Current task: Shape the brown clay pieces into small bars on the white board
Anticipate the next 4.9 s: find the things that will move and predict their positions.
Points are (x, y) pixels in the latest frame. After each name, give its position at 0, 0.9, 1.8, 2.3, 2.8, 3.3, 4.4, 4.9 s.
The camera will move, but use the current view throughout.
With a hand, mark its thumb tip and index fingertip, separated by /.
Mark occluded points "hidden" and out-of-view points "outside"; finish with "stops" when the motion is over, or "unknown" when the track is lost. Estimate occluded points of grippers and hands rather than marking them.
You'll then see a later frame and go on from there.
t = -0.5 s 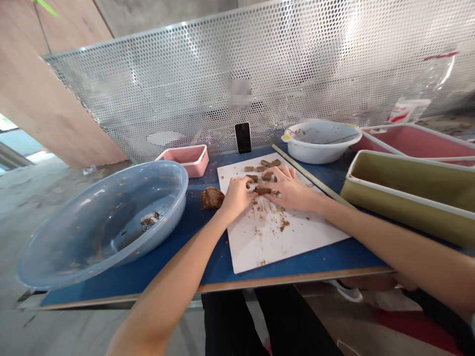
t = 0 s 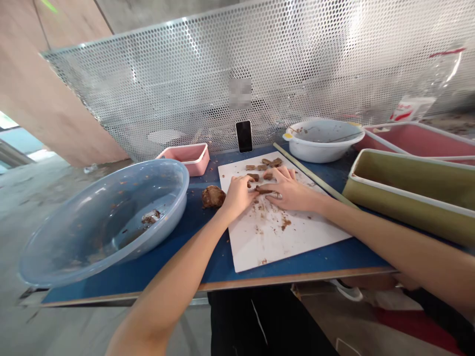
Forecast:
left hand: (256, 192)/(256, 183) (248, 191)/(253, 193) (251, 193)/(256, 195) (248, 188)/(254, 183) (243, 188)/(255, 179) (246, 194)/(254, 178) stops

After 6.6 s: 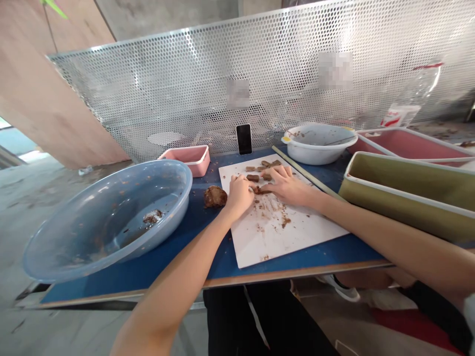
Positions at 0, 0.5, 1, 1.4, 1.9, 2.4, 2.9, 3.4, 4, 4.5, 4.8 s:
left hand: (247, 191)/(258, 191) (248, 189)/(256, 185) (262, 195)/(261, 179) (258, 192)/(260, 176) (257, 190)/(258, 173) (258, 189)/(257, 171) (257, 187)/(257, 169) (256, 186)/(257, 168) (256, 185)/(256, 168) (250, 182)/(253, 175) (249, 183)/(254, 176)
right hand: (274, 188)/(261, 191) (266, 192)/(266, 183) (266, 190)/(265, 183) (265, 190)/(265, 182) (264, 188)/(263, 178) (264, 187)/(263, 177) (263, 185)/(265, 177) (262, 185)/(265, 176) (263, 183)/(264, 175) (275, 179)/(270, 176) (275, 182)/(269, 182)

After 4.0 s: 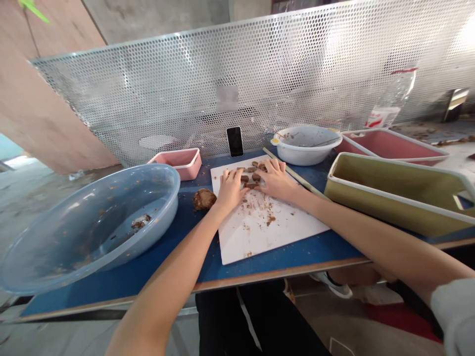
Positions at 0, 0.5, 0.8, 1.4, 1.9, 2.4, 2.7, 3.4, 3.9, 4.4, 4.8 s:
left hand: (246, 188)/(245, 170) (239, 185)/(243, 178) (238, 186)/(243, 179) (235, 192)/(244, 190) (235, 192)/(245, 190) (235, 192)/(244, 191) (233, 191)/(242, 185) (232, 190)/(243, 178) (231, 183)/(243, 175) (220, 190)/(215, 185) (221, 197)/(214, 192)
right hand: (252, 185)/(254, 177) (263, 182)/(259, 178) (263, 184)/(258, 184) (256, 187)/(249, 185) (255, 191)/(246, 186) (256, 189)/(247, 182) (259, 183)/(253, 177) (264, 183)/(256, 182) (277, 171)/(265, 164) stops

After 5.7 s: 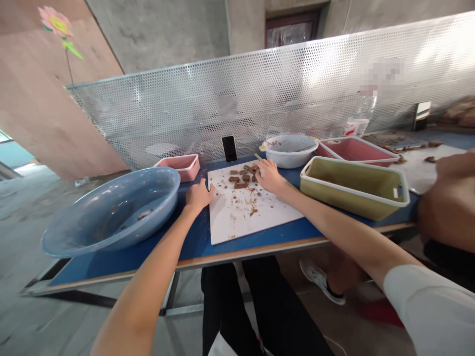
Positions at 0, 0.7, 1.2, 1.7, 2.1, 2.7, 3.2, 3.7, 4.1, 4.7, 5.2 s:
left hand: (211, 186)/(206, 184) (207, 181)/(202, 180) (209, 184)/(202, 180) (225, 176)/(230, 176) (227, 185)/(236, 183) (235, 187)/(238, 185) stops
right hand: (258, 173)/(252, 169) (261, 171)/(254, 167) (258, 172)/(251, 168) (248, 175)/(245, 177) (250, 180)/(246, 181) stops

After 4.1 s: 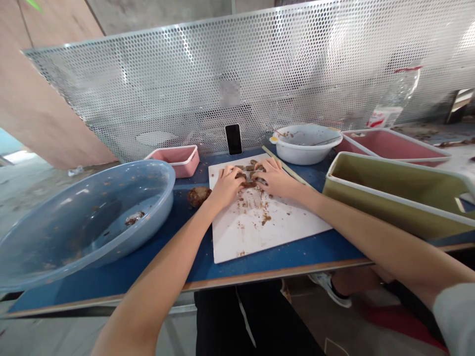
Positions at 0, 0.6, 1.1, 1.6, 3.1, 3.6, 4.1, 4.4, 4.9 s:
left hand: (242, 186)/(243, 185) (241, 186)/(244, 184) (242, 186)/(245, 182) (241, 185)/(245, 179) (227, 184)/(237, 179) (228, 184)/(237, 180) (229, 185)/(238, 181) (229, 187)/(241, 180) (230, 190)/(243, 180)

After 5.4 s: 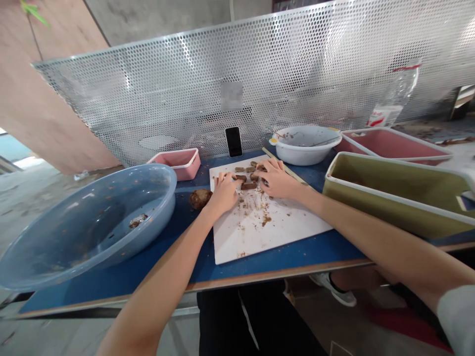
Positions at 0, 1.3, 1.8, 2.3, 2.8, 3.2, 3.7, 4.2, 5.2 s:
left hand: (230, 192)/(244, 182) (194, 174)/(200, 177) (196, 176)/(200, 180) (197, 176)/(199, 179) (198, 174)/(201, 178) (200, 174)/(203, 178) (199, 175)/(203, 180) (195, 176)/(200, 177) (191, 177)/(195, 177)
right hand: (261, 181)/(253, 179) (200, 206)/(206, 190) (201, 205)/(204, 192) (202, 203)/(202, 195) (204, 199)/(204, 195) (207, 199)/(206, 195) (202, 208)/(208, 206) (195, 212)/(196, 202) (194, 203)/(189, 193)

